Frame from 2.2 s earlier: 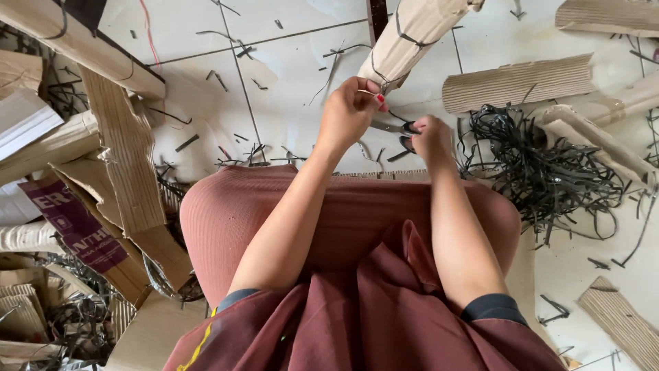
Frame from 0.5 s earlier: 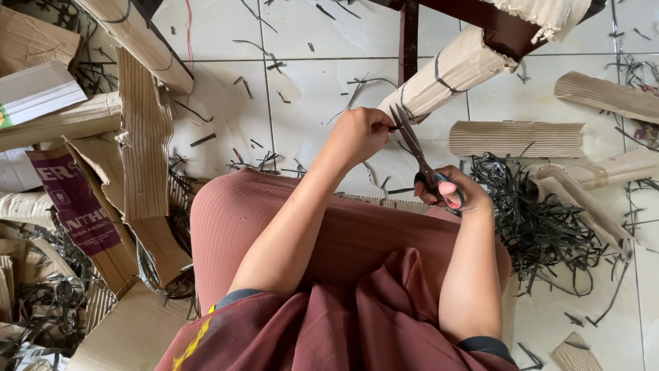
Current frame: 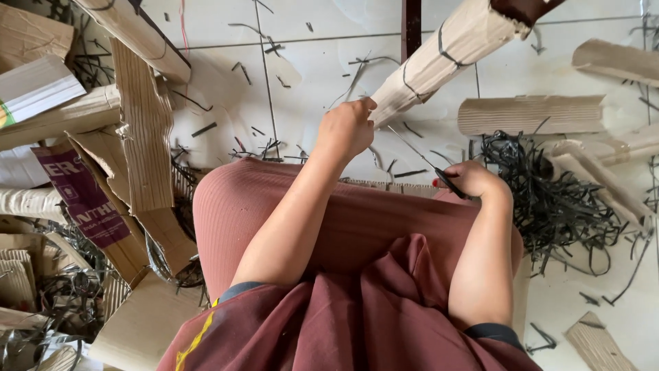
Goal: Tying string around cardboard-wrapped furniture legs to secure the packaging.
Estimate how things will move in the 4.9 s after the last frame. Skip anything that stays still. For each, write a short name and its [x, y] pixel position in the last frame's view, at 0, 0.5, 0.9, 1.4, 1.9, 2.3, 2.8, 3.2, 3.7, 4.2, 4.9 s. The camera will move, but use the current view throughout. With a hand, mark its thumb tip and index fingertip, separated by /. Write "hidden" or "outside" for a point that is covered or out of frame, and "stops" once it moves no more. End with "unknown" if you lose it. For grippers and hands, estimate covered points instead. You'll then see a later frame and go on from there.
scissors with black and red handles: [432, 168] [426, 145] [429, 159] stops
short black plastic string: [375, 157] [375, 157] [377, 139] [395, 131] [413, 127] [474, 105] [405, 100] [415, 112] [410, 103] [408, 101] [400, 92]
left hand: [366, 122]/[370, 110] [388, 207]/[382, 201] [390, 216]/[383, 214] [396, 144]/[377, 137] [382, 129]/[382, 131] [365, 116]/[369, 113] [356, 101]/[354, 86] [365, 101]/[367, 72] [365, 105]/[366, 83] [354, 104]/[356, 86] [367, 94]/[367, 82]
right hand: [439, 183]/[445, 189] [431, 165]/[439, 156] [380, 168]/[384, 166] [390, 153]/[391, 151] [431, 134]/[430, 131] [471, 117]/[471, 112] [431, 105]/[428, 107] [415, 110]/[414, 111] [437, 104]/[434, 102] [435, 100]/[432, 105] [415, 108]/[412, 106]

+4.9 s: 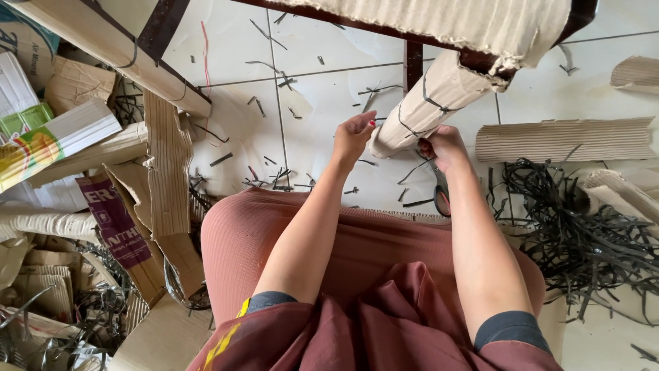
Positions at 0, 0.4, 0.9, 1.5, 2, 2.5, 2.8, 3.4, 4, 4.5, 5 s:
short black plastic string: [396, 126] [398, 129] [386, 145] [392, 138] [399, 133] [423, 139] [397, 136] [372, 125] [393, 158] stops
left hand: [372, 124]/[373, 112] [365, 128]/[368, 118] [351, 149]/[363, 149] [350, 143]/[354, 135] [355, 139]/[359, 129] [363, 136]/[369, 110] [364, 145]/[374, 128] [356, 126]/[354, 128] [380, 173]/[378, 169] [385, 165]/[388, 161] [389, 166]/[397, 159]
right hand: [422, 135]/[419, 134] [424, 135]/[419, 134] [412, 148]/[412, 144] [433, 149]/[432, 151] [448, 132]/[443, 134] [432, 138]/[426, 146] [424, 144]/[420, 153] [424, 140]/[420, 148] [401, 159]/[400, 158] [396, 162]/[397, 164] [396, 165]/[395, 172]

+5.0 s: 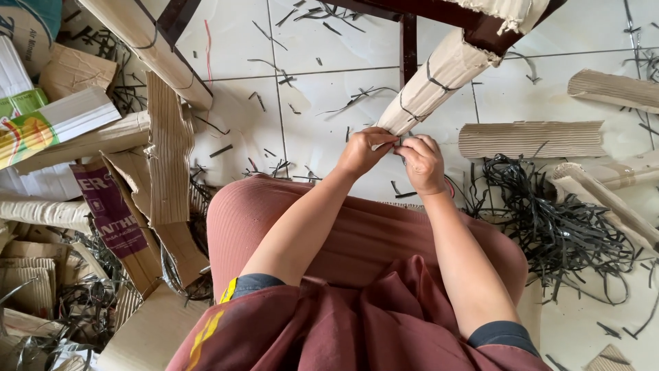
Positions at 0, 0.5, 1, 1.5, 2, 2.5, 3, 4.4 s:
left hand: [391, 147]/[398, 139] [386, 150]/[381, 141] [382, 148]/[380, 137] [386, 151]/[384, 130] [383, 154]/[386, 146] [380, 143]/[383, 142] [387, 146]/[381, 139] [374, 155]/[386, 158]
right hand: [399, 143]/[397, 151] [396, 142]/[391, 149] [388, 141]/[397, 142] [385, 143]/[392, 149] [391, 145]/[392, 144] [395, 145]/[394, 143] [392, 147]/[390, 148] [406, 140]/[406, 140]

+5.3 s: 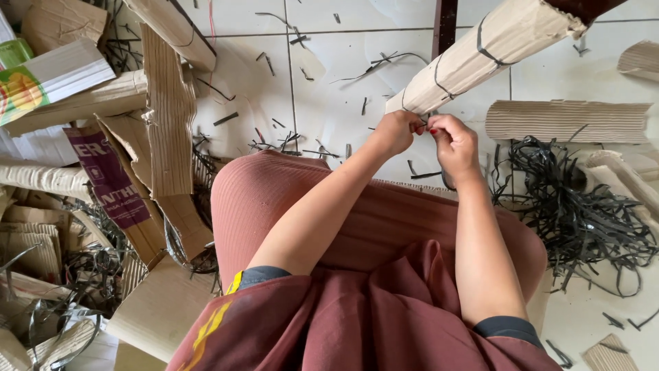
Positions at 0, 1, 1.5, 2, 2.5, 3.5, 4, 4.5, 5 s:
short black plastic string: [420, 118] [433, 119] [430, 121] [434, 118] [433, 123] [430, 121] [429, 121] [422, 123] [415, 126]
left hand: [409, 129]/[421, 134] [430, 124]/[434, 129] [428, 122]/[431, 123] [429, 122]/[424, 129] [426, 125]/[425, 123] [419, 133]/[427, 117] [421, 129]/[422, 119] [421, 128]/[397, 114] [409, 127]/[394, 126]
right hand: [429, 123]/[428, 131] [437, 113]/[443, 115] [433, 132]/[435, 134] [436, 123]/[440, 114] [435, 125]/[437, 124] [426, 124]/[431, 124] [434, 121]/[431, 125] [428, 126]/[426, 128] [425, 129]/[430, 131]

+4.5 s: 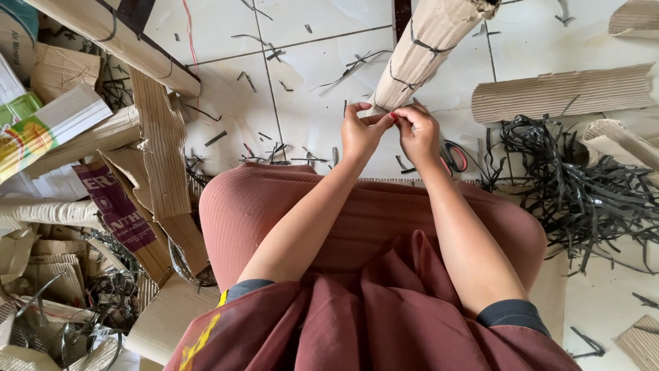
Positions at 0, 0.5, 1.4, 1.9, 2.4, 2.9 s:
scissors with black and red handles: [451, 153] [451, 153] [451, 153] [435, 136] [436, 152] [436, 151]
left hand: [390, 117]/[366, 108] [384, 118]/[370, 120] [394, 125]/[395, 126] [390, 128]/[391, 123] [380, 127]/[385, 125] [377, 128]/[382, 127]
right hand: [395, 114]/[392, 117] [394, 117]/[398, 119] [413, 130]/[407, 137] [444, 167]/[454, 161] [449, 173]/[448, 166] [445, 171]/[451, 169]

